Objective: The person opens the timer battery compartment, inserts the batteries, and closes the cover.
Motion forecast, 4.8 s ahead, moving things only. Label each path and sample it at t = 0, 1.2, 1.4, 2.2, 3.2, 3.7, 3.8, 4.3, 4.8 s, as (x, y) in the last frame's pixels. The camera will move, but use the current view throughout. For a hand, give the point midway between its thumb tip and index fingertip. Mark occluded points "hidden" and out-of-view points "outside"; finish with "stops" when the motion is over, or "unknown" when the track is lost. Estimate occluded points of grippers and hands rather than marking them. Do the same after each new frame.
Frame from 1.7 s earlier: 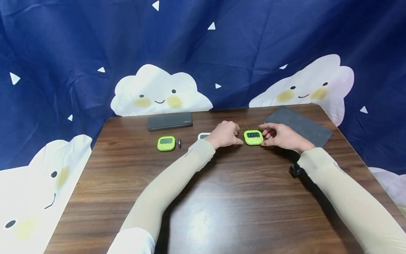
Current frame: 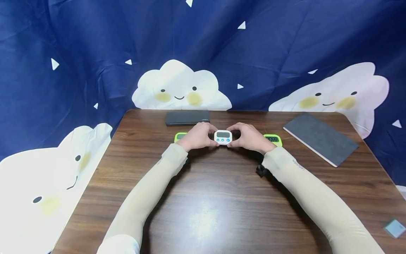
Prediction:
white digital timer: (223, 138) (225, 112) (225, 112) (224, 112) (225, 112) (226, 113) (226, 113) (227, 110) (229, 109)
left hand: (223, 138) (222, 113) (222, 113) (221, 112) (221, 111) (222, 112) (222, 112) stops
right hand: (232, 138) (237, 112) (237, 113) (236, 114) (239, 112) (239, 113) (239, 113) (240, 111) (241, 109)

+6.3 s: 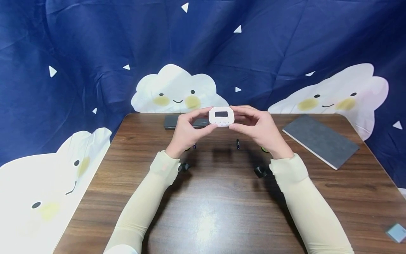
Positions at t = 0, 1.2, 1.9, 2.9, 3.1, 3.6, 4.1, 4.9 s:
white digital timer: (221, 116) (225, 121) (221, 111) (220, 120) (219, 120) (218, 123) stops
white battery cover: (221, 123) (225, 127) (229, 112) (228, 120) (227, 120) stops

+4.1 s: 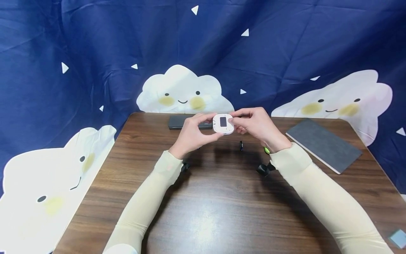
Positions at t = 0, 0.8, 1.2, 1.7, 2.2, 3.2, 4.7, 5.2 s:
white digital timer: (223, 123) (223, 125) (222, 125) (220, 122) (219, 120) (217, 119) stops
white battery cover: (231, 123) (231, 124) (231, 124) (237, 119) (250, 158) (249, 169) stops
small black battery: (242, 145) (242, 145) (242, 145) (242, 145) (242, 145) (242, 145) (241, 145) (228, 114)
left hand: (224, 125) (223, 125) (222, 125) (221, 123) (220, 121) (218, 120) stops
right hand: (233, 120) (233, 119) (233, 120) (241, 117) (254, 155) (254, 162) (245, 145) (234, 117)

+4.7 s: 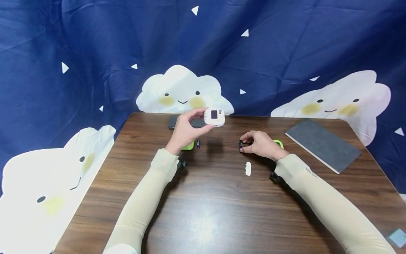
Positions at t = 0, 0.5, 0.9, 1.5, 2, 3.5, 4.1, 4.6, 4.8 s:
small black battery: (241, 145) (228, 114) (220, 114) stops
right hand: (245, 145) (234, 117) (226, 116) (226, 115) (225, 115) (252, 163) (252, 170) stops

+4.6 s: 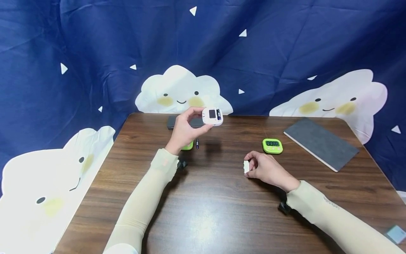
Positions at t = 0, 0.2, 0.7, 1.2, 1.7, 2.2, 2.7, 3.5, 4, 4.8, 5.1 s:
white battery cover: (246, 167) (247, 167) (239, 146) (223, 112) (222, 114) (219, 115) (219, 116) (220, 117) (220, 117) (223, 118) (224, 119)
right hand: (250, 168) (250, 168) (243, 146) (229, 113) (226, 114) (224, 114) (227, 112) (228, 114) (227, 120) (226, 123) (226, 123)

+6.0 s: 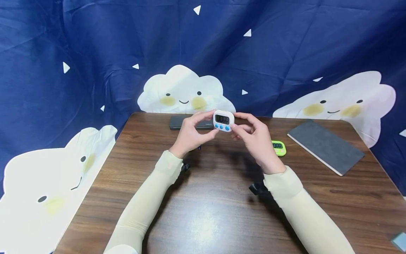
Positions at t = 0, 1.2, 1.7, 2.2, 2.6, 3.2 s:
white digital timer: (223, 121) (226, 123) (231, 126) (233, 142) stops
left hand: (222, 121) (225, 125) (230, 129) (233, 144) stops
right hand: (237, 120) (238, 126) (242, 129) (242, 144) stops

